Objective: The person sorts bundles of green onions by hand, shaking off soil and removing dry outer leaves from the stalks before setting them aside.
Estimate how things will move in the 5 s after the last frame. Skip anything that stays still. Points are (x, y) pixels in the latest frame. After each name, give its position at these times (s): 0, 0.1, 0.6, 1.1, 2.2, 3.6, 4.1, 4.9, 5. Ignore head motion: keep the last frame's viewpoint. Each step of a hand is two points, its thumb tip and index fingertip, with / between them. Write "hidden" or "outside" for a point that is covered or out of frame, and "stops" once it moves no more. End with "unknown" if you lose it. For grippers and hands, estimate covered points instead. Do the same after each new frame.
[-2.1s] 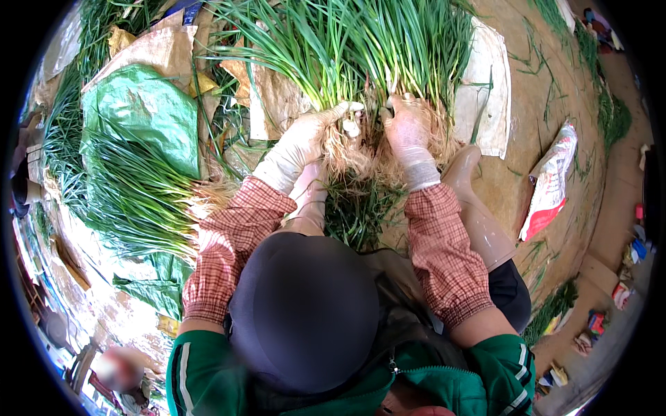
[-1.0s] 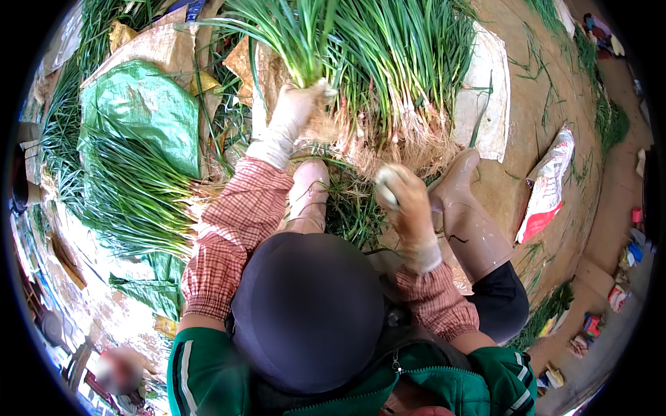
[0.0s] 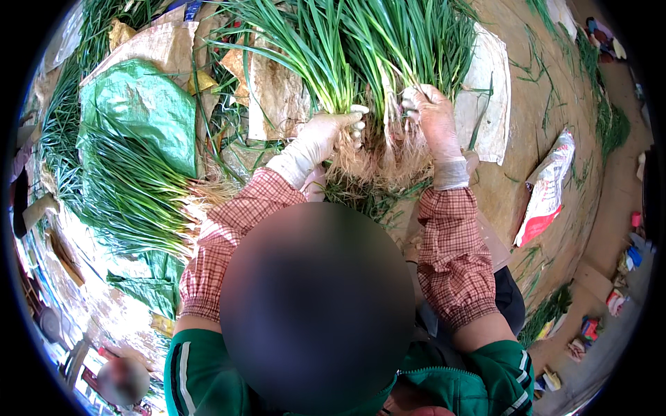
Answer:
bunch of green onions: (327, 77) (331, 74) (341, 72) (350, 71) (320, 59) (327, 73) (320, 80) (297, 86) (305, 90)
left hand: (358, 115)/(364, 114) (364, 108)/(371, 108) (372, 107)/(365, 107) (378, 104)/(385, 105) (359, 90)/(358, 91) (348, 109)/(358, 111) (346, 118)/(347, 111) (317, 119)/(340, 112) (330, 131)/(345, 118)
right hand: (410, 89)/(406, 87) (406, 91)/(405, 90) (416, 102)/(408, 95) (394, 125)/(385, 120) (415, 87)/(411, 83) (438, 111)/(435, 108) (367, 134)/(364, 133) (433, 101)/(434, 102) (434, 118)/(436, 119)

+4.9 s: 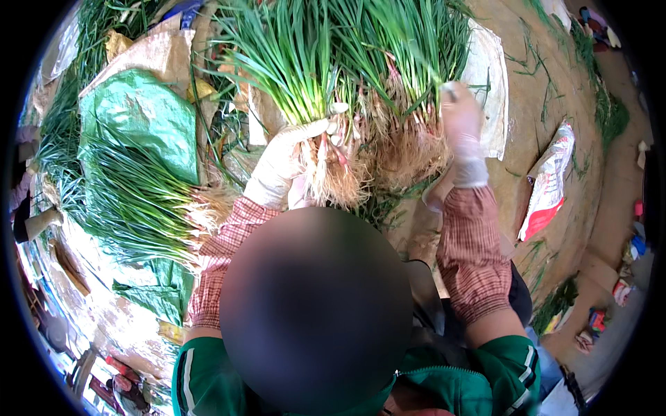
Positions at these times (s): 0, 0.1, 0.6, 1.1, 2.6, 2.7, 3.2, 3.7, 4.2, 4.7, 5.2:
bunch of green onions: (300, 88) (308, 92) (310, 92) (311, 96) (298, 106) (296, 107) (277, 102) (309, 107) (324, 73) (322, 88) (341, 82)
left hand: (321, 120)/(343, 113) (334, 132)/(348, 119) (327, 136)/(341, 120) (335, 140)/(355, 126) (317, 155)/(329, 145) (317, 153)/(330, 143) (294, 143)/(312, 122) (330, 154)/(346, 141) (359, 124)/(362, 119) (342, 125)/(362, 114) (358, 128)/(372, 115)
right hand: (435, 99)/(436, 101) (437, 116)/(438, 118) (455, 116)/(442, 110) (383, 145)/(381, 135) (360, 155)/(351, 164) (362, 140)/(351, 143) (378, 168)/(375, 166) (411, 112)/(411, 114) (406, 129)/(402, 126) (441, 127)/(441, 127) (421, 116)/(418, 118)

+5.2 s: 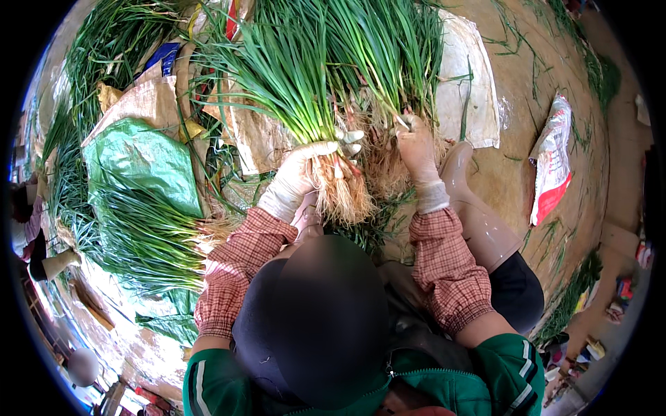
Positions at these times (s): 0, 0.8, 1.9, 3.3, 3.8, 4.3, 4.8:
bunch of green onions: (306, 106) (278, 103) (277, 112) (267, 133) (287, 127) (292, 130) (312, 123)
left hand: (329, 147)/(342, 131) (281, 140)/(295, 127) (299, 157)/(319, 139) (281, 168)/(307, 142) (301, 163)/(321, 145) (307, 163)/(327, 147) (310, 154)/(333, 134)
right hand: (395, 120)/(394, 123) (359, 77)/(362, 70) (370, 119)/(356, 118) (420, 104)/(419, 105) (403, 130)/(406, 128) (392, 134)/(401, 135) (361, 156)/(356, 151)

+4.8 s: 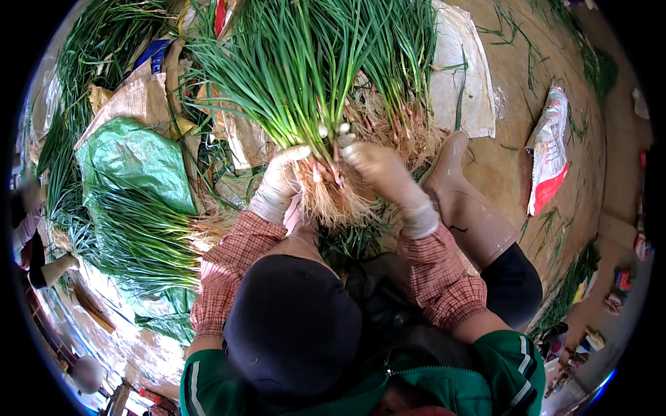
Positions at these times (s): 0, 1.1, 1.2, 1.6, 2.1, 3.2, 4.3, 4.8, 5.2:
bunch of green onions: (304, 114) (278, 120) (270, 122) (269, 118) (273, 116) (245, 119) (255, 127) (255, 128) (241, 132)
left hand: (302, 146)/(326, 125) (278, 153)/(309, 126) (271, 157)/(305, 130) (271, 158)/(300, 130) (258, 153)/(291, 118) (238, 149)/(270, 118) (245, 158)/(275, 129) (240, 173)/(284, 135) (232, 161)/(256, 133)
right hand: (355, 146)/(350, 141) (392, 101)/(402, 103) (405, 95)/(402, 95) (399, 97)/(384, 93) (385, 74)/(389, 78) (371, 77)/(376, 78) (386, 80)/(387, 80) (433, 85)/(422, 78) (368, 82)/(367, 84)

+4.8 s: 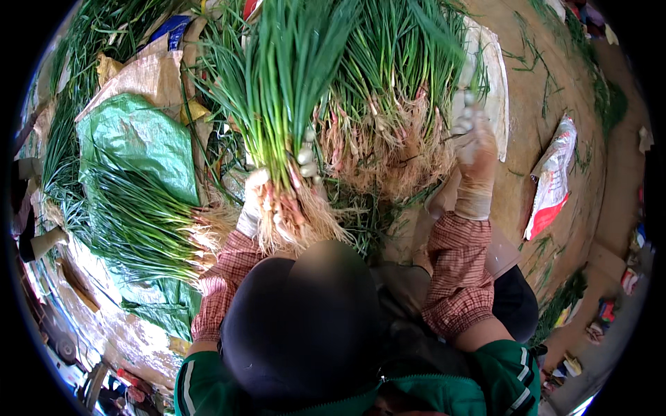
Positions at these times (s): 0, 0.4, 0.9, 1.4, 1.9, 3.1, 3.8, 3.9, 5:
bunch of green onions: (279, 127) (264, 129) (256, 127) (252, 131) (263, 125) outside hidden hidden outside
left hand: (259, 174)/(308, 138) (250, 159)/(278, 132) (244, 160)/(277, 132) (236, 161)/(269, 133) (257, 152)/(295, 126) unknown
right hand: (463, 109)/(453, 100) (398, 94)/(396, 96) (378, 125)/(392, 131) (353, 101)/(362, 105) (344, 116)/(340, 114) (484, 232)/(459, 217) unknown

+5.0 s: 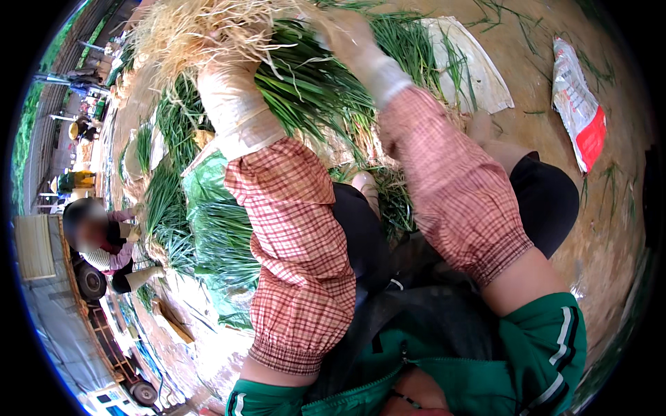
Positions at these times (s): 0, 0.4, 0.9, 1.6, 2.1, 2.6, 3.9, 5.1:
bunch of green onions: (260, 57) (284, 59) (228, 63) (161, 195) (245, 234) (261, 212) stops
left hand: (224, 69)/(235, 51) (230, 82)/(241, 65) (221, 98)/(230, 83) (153, 219)/(152, 207) (268, 222)/(270, 217) (278, 211)/(275, 218) (228, 221)/(229, 226) (229, 218)/(217, 218)
right hand: (315, 30)/(320, 32) (307, 26)/(295, 11) (279, 96)/(287, 52) (417, 172)/(418, 159) unknown

